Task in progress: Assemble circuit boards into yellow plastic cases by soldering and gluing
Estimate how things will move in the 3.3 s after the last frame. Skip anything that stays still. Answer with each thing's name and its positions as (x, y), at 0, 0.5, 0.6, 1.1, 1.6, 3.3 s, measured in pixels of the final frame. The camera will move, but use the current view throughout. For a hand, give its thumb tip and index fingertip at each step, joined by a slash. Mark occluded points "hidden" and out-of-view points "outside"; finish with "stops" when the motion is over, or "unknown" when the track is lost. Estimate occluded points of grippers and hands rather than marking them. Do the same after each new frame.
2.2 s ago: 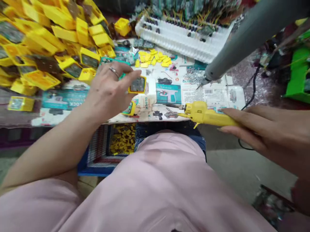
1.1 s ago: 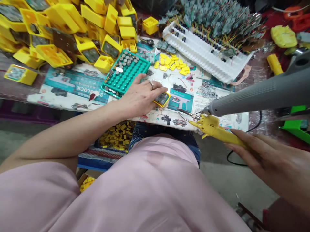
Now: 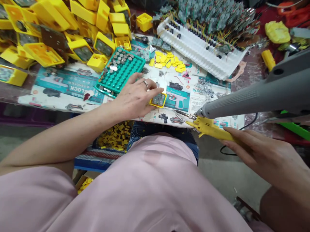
yellow soldering iron: (218, 133) (217, 133) (216, 132) (216, 131) (218, 134) (200, 111)
grey electric screwdriver: (262, 93) (262, 93) (262, 93) (276, 74) (272, 37) (261, 72)
left hand: (155, 103)/(162, 91) (155, 104)/(162, 92) (155, 104)/(162, 93) (223, 106)/(237, 85) (218, 79)/(239, 61) (195, 108)/(198, 103)
right hand: (226, 141)/(225, 128) (224, 141)/(221, 128) (223, 140)/(219, 127) (218, 140)/(216, 127) (219, 142)/(220, 131) (198, 138)/(217, 90)

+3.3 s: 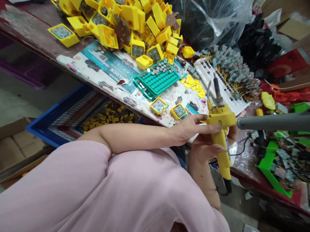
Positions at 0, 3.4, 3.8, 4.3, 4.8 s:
yellow soldering iron: (221, 132) (237, 172) (240, 170) (235, 169) (243, 172)
yellow plastic case with circuit board: (179, 111) (174, 108) (173, 109) (177, 110) (169, 102)
left hand: (229, 127)/(219, 126) (167, 113)/(179, 103) (167, 115)/(175, 103) (168, 113)/(181, 109) (166, 108)/(170, 96)
right hand: (218, 151)/(233, 122) (217, 156)/(217, 143) (219, 156)/(222, 141) (212, 155)/(227, 140) (218, 156)/(234, 142)

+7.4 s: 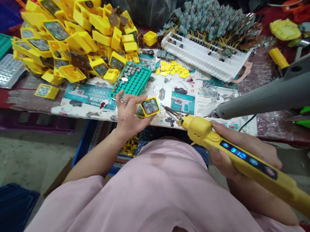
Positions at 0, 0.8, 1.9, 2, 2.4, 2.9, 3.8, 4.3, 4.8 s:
yellow soldering iron: hidden (231, 153) (229, 151) (228, 152) (235, 152) (235, 152) (234, 152) (232, 150) (238, 150)
yellow plastic case with circuit board: (151, 106) (153, 106) (153, 108) (154, 108) (152, 106) (156, 107) (158, 108) (157, 109) (154, 99)
left hand: (155, 113)/(146, 99) (152, 112)/(150, 102) (152, 112)/(151, 104) (152, 112)/(151, 105) (154, 112)/(149, 98) (157, 112)/(154, 99) (156, 112)/(158, 101) (155, 112)/(156, 102) (149, 103)/(155, 95)

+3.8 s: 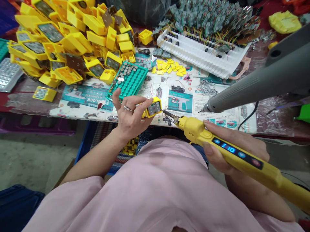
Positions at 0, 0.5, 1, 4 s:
yellow plastic case with circuit board: (154, 108) (153, 108) (150, 99) (166, 108)
left hand: (152, 111)/(153, 100) (152, 111)/(152, 101) (145, 103)/(150, 94) (162, 116)/(167, 98)
right hand: (204, 141)/(206, 124) (202, 139)/(205, 122) (205, 137)/(211, 120) unknown

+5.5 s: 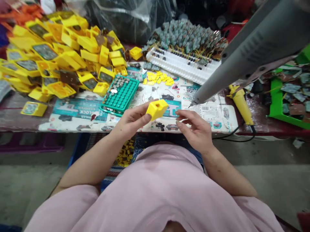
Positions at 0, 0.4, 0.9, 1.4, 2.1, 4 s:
yellow plastic case with circuit board: (157, 110) (159, 120) (162, 127) (159, 129) (159, 132) (162, 119)
left hand: (155, 117)/(160, 102) (154, 128)/(161, 114) (159, 135)/(166, 118) (158, 136)/(162, 124) (158, 140)/(163, 128) (165, 126)/(162, 100)
right hand: (178, 124)/(176, 112) (164, 124)/(161, 110) (170, 133)/(169, 115) (162, 140)/(164, 115) (163, 145)/(169, 120) unknown

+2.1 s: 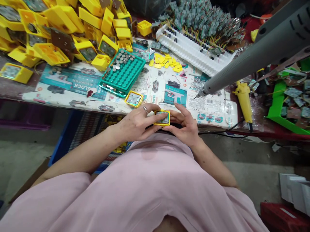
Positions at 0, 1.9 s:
yellow plastic case with circuit board: (162, 118) (166, 106)
left hand: (159, 126)/(167, 114) (168, 113)/(168, 85)

